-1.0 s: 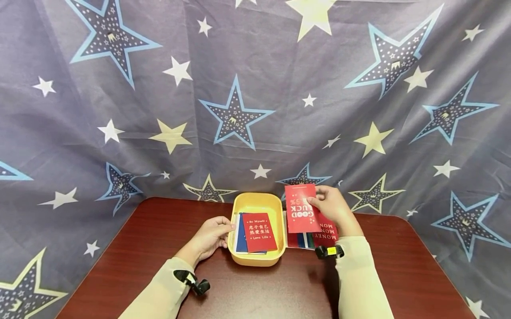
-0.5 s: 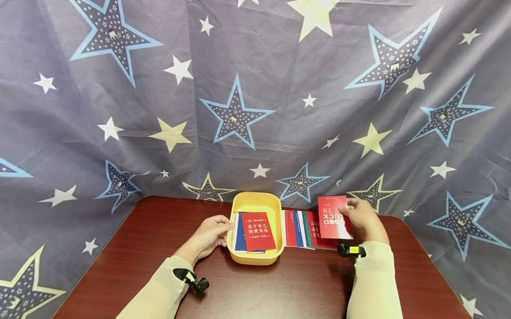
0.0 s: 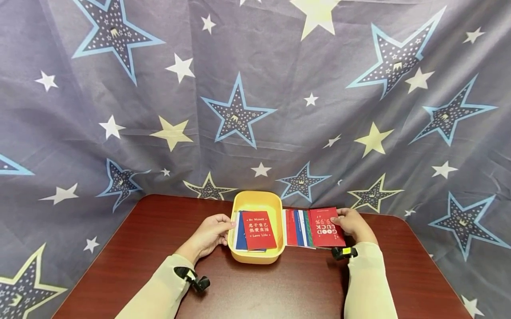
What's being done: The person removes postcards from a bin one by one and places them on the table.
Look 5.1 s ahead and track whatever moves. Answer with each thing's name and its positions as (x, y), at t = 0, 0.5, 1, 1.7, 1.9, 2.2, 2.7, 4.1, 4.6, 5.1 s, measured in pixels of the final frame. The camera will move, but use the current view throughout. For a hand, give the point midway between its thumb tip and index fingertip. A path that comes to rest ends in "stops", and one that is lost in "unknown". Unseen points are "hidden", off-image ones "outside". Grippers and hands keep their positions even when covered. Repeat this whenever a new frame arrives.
red Love Life postcard: (259, 229) (259, 229) (259, 229) (259, 229) (259, 229) (258, 229) (257, 231) (306, 213) (331, 218) (326, 227)
right hand: (325, 216) (326, 222) (317, 207) (266, 201) (256, 203) (252, 216) (249, 216) (305, 200) (331, 206) (327, 216)

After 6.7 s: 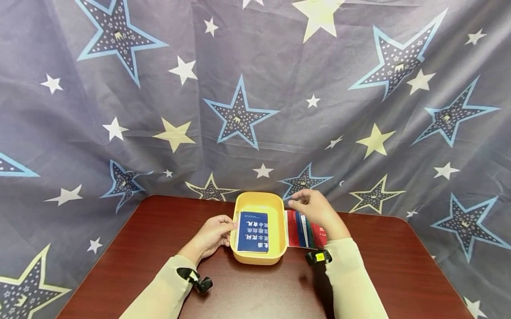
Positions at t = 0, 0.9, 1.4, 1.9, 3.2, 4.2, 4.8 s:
blue postcard with rows of white characters: (253, 231) (253, 231) (255, 230) (276, 213) (336, 225) (334, 231) (332, 233)
right hand: (284, 201) (250, 218) (253, 215) (273, 197) (332, 212) (328, 215) (296, 201)

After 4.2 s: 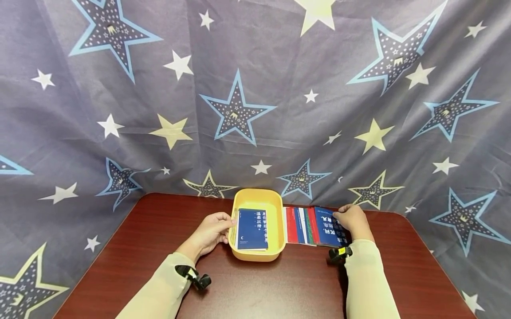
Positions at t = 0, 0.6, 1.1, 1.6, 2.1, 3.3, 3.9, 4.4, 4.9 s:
blue postcard with small crescent moon: (253, 229) (253, 229) (253, 229) (253, 229) (254, 228) (297, 204) (326, 206) (341, 215) (335, 224)
right hand: (327, 211) (295, 197) (260, 199) (247, 214) (247, 218) (295, 190) (324, 196) (340, 206) (335, 217)

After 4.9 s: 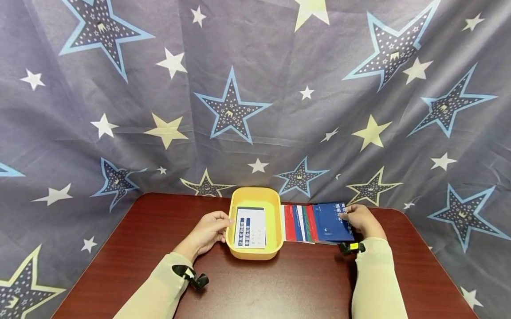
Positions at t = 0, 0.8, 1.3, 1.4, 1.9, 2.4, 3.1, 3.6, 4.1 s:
blue postcard with small crescent moon: (333, 222) (330, 224) (320, 227) stops
white postcard with blue text: (251, 228) (251, 228) (251, 228) (251, 228) (251, 228) (251, 228) (256, 223) (264, 212) (284, 208)
right hand: (334, 214) (330, 207) (291, 198) (284, 198) (248, 201) (245, 217) (249, 207) (257, 200) (278, 195)

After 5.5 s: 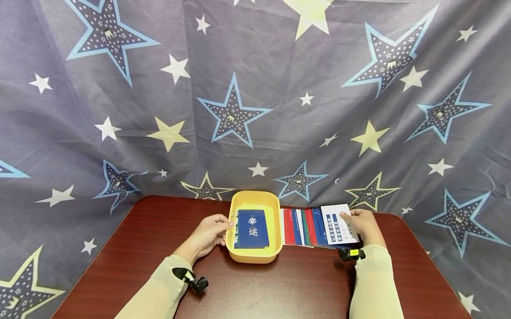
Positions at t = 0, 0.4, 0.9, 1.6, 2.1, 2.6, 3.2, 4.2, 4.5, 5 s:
white postcard with blue text: (339, 224) (337, 227) (336, 229) (328, 227) stops
blue postcard with two large characters: (253, 228) (253, 228) (253, 228) (253, 228) (253, 228) (253, 228) (251, 231) (282, 207) (295, 207) (323, 205)
right hand: (336, 215) (335, 222) (338, 216) (302, 199) (264, 206) (248, 207) (248, 218) (281, 192) (295, 189) (320, 192)

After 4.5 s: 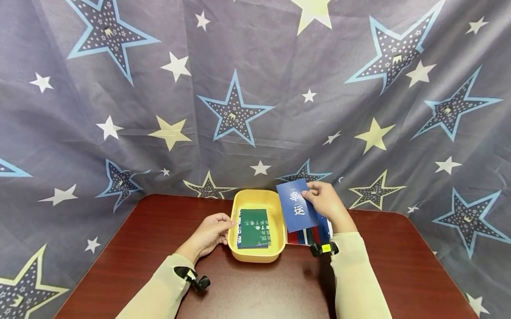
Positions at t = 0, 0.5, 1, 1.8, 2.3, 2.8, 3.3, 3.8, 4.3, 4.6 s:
blue postcard with two large characters: (297, 206) (326, 204) (345, 217) (345, 227) stops
right hand: (297, 188) (324, 191) (344, 206) (344, 218) (345, 221) (335, 205) (293, 193) (248, 205) (245, 219) (248, 216)

